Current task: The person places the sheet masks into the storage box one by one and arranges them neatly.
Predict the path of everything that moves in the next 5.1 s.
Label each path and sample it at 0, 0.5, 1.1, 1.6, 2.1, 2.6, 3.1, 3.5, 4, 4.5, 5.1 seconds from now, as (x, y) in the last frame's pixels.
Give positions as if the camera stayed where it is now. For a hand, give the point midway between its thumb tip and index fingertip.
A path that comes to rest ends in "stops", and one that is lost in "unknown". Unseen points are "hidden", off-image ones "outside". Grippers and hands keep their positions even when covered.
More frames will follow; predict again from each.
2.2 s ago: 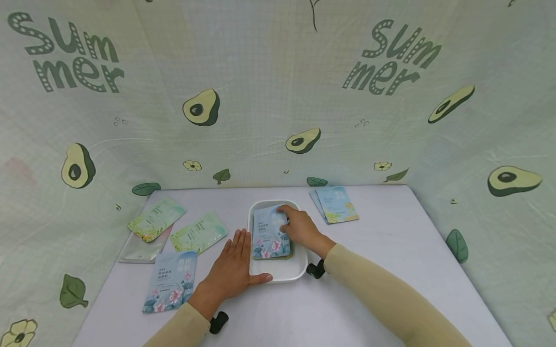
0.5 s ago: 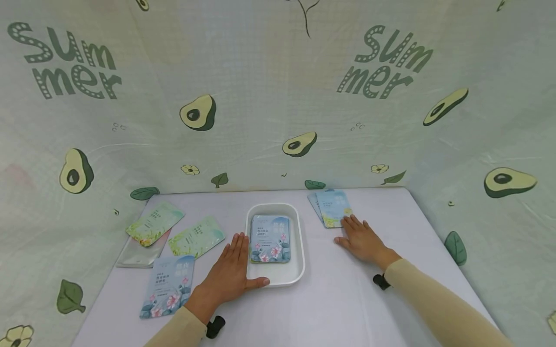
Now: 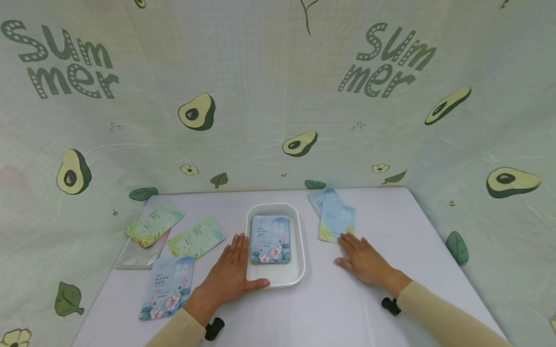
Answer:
light blue sheet mask packet with yellow trim: (337, 224) (337, 226) (336, 226) (336, 226) (334, 225) (332, 223) (334, 219) (333, 213) (332, 209) (318, 206) (280, 226)
right hand: (341, 252) (346, 220) (345, 222) (348, 220) (346, 216) (342, 217) (344, 211) (345, 205) (344, 202) (331, 198) (290, 215)

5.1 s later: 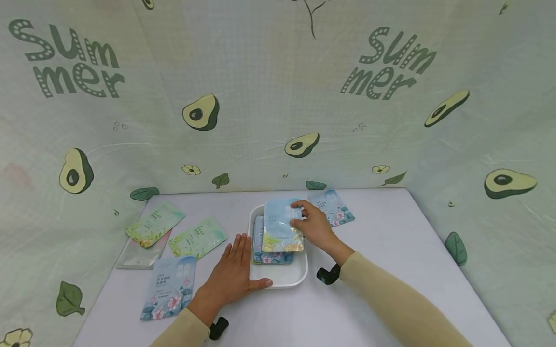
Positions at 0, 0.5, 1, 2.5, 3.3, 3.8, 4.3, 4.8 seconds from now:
light blue sheet mask packet with yellow trim: (282, 226) (272, 235) (271, 237) stops
blue sheet mask packet with pink flowers: (332, 208) (332, 208) (332, 208) (338, 224) (338, 229) (338, 228) (338, 229) (334, 229)
right hand: (292, 215) (278, 224) (280, 226) (341, 251) (342, 223) (344, 224) (345, 226) (345, 220)

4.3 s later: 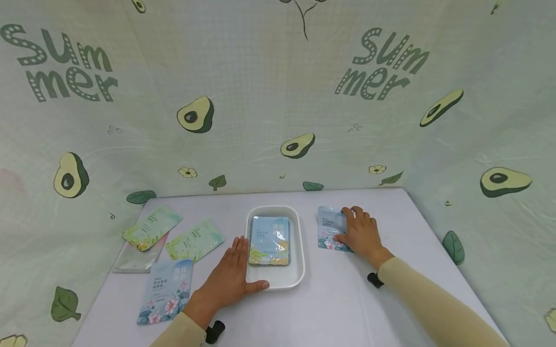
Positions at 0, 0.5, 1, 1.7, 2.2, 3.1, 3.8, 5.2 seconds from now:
blue sheet mask packet with pink flowers: (335, 229) (331, 230) (332, 224) (332, 215) (327, 208) (272, 233) (268, 240) (270, 239)
right hand: (342, 226) (342, 221) (345, 215) (346, 206) (339, 200) (282, 221) (277, 226) (294, 265)

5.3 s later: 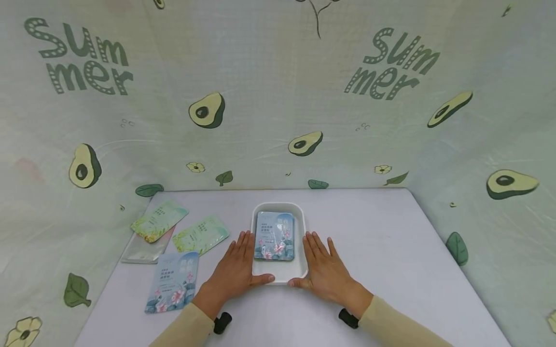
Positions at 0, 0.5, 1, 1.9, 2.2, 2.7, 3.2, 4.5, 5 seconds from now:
blue sheet mask packet with pink flowers: (173, 282) (173, 282) (173, 282) (214, 249) (213, 248) (214, 247) (214, 234) (214, 234) (218, 227)

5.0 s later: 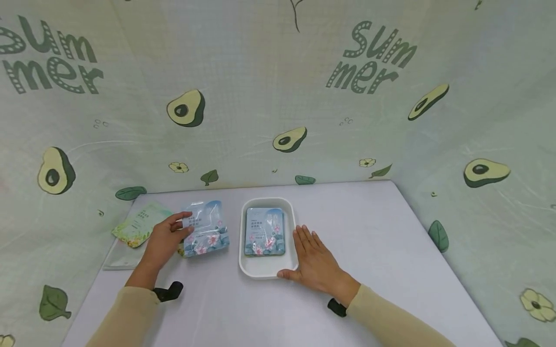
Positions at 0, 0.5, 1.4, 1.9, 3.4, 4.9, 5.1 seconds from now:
blue sheet mask packet with pink flowers: (204, 228) (233, 225) (264, 229) (265, 230) stops
green sheet mask packet with yellow flowers: (188, 233) (188, 233) (188, 233) (188, 233) (192, 236) (204, 247) (202, 244)
left hand: (189, 223) (222, 217) (257, 221) (254, 221) (189, 244) (203, 240) (200, 237)

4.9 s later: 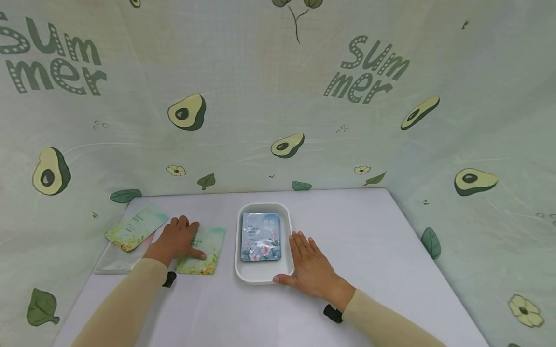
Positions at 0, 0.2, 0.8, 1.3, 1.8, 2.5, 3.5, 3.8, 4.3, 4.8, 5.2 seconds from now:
green sheet mask packet with yellow flowers: (202, 250) (200, 247) (201, 237) (201, 235) (201, 233) (203, 232) (253, 227) (262, 229) (262, 232) stops
left hand: (199, 244) (196, 241) (193, 232) (193, 227) (189, 231) (191, 225) (244, 219) (255, 222) (254, 226) (247, 220) (240, 219)

